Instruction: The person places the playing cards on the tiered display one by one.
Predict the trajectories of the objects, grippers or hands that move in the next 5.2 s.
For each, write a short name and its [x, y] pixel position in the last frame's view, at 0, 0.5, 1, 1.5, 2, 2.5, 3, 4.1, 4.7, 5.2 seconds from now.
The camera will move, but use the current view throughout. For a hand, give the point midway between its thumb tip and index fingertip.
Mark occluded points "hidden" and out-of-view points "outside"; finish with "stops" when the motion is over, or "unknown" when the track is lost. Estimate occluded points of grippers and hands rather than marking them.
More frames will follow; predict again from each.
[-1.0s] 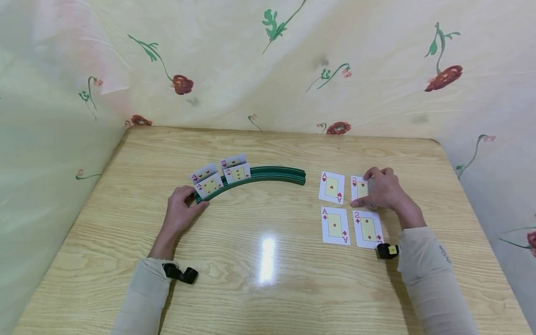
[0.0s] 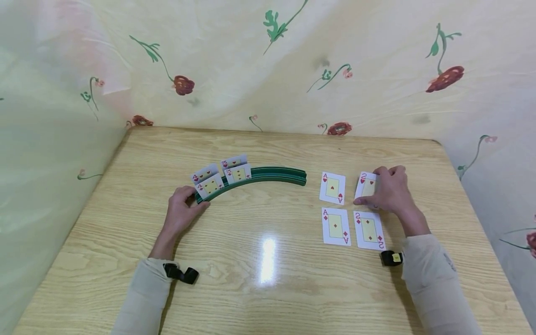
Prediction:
two of hearts playing card: [368, 187] [376, 187] [382, 184] [366, 164] [345, 150] [319, 145] [293, 142] [266, 157] stops
right hand: [373, 187] [385, 184] [398, 178] [383, 159] [363, 143] [337, 137] [312, 135] [280, 151] [301, 146] [366, 186]

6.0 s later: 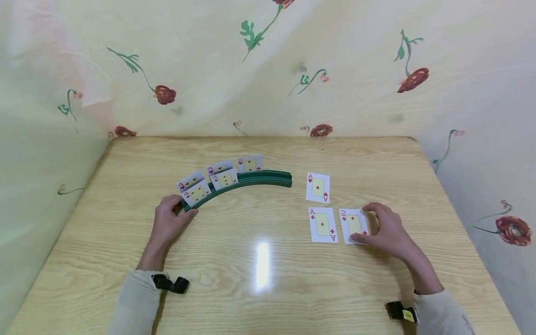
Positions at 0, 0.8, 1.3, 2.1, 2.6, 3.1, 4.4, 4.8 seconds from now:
two of diamonds playing card: [354, 226] [354, 226] [355, 225] [354, 224] [357, 225] [363, 221] [306, 169] [291, 166]
right hand: [367, 224] [360, 230] [360, 230] [359, 222] [363, 224] [378, 211] [327, 163] [309, 157]

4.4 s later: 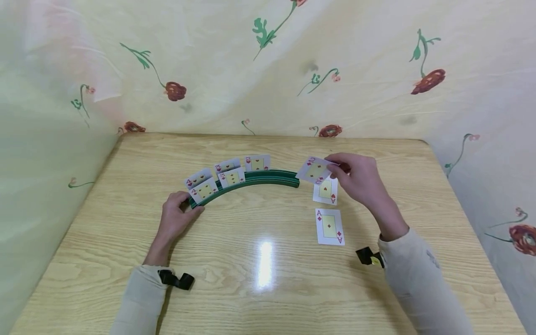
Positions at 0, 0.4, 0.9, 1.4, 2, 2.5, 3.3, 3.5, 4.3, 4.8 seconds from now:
two of diamonds playing card: [316, 170] [300, 167] [277, 163] [265, 166] [262, 169] [259, 170] stops
right hand: [336, 164] [319, 158] [293, 153] [279, 157] [276, 161] [273, 163] [272, 163] [272, 166] [317, 150] [340, 166]

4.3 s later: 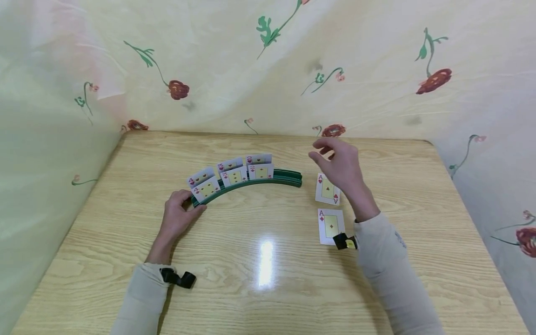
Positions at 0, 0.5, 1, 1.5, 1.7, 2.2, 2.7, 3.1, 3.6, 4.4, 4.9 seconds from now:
ace of hearts playing card: [327, 189] [327, 189] [327, 189] [327, 189] [327, 189] [327, 189] [328, 189] [326, 188] [328, 186] [332, 183] [334, 177]
right hand: [321, 150] [344, 166] [340, 187] [333, 193] [331, 192] [332, 194] [331, 194] [331, 188] [332, 186] [345, 175] [350, 167]

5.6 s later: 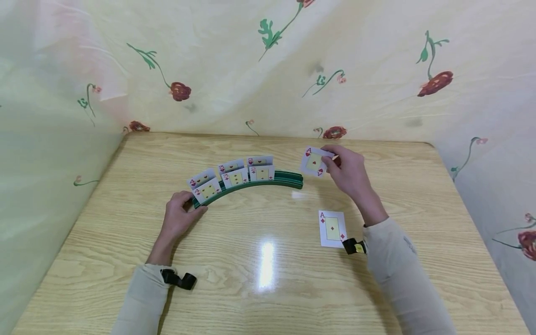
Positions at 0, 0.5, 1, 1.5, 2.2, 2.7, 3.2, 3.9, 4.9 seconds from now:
ace of hearts playing card: [316, 162] [301, 159] [291, 161] [290, 162] stops
right hand: [331, 154] [317, 150] [305, 151] [302, 153] [307, 159] [336, 173] [351, 197] [350, 217] [336, 231]

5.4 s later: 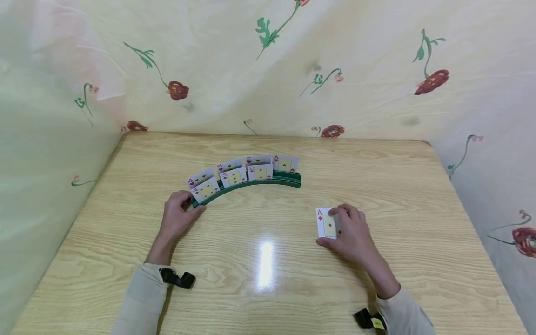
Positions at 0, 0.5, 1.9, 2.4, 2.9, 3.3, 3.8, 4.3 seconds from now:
ace of diamonds playing card: [329, 225] [330, 224] [319, 189] [305, 173] [292, 171] [289, 171] stops
right hand: [333, 227] [333, 225] [336, 183] [324, 166] [311, 164] [306, 165] [302, 167] [302, 167]

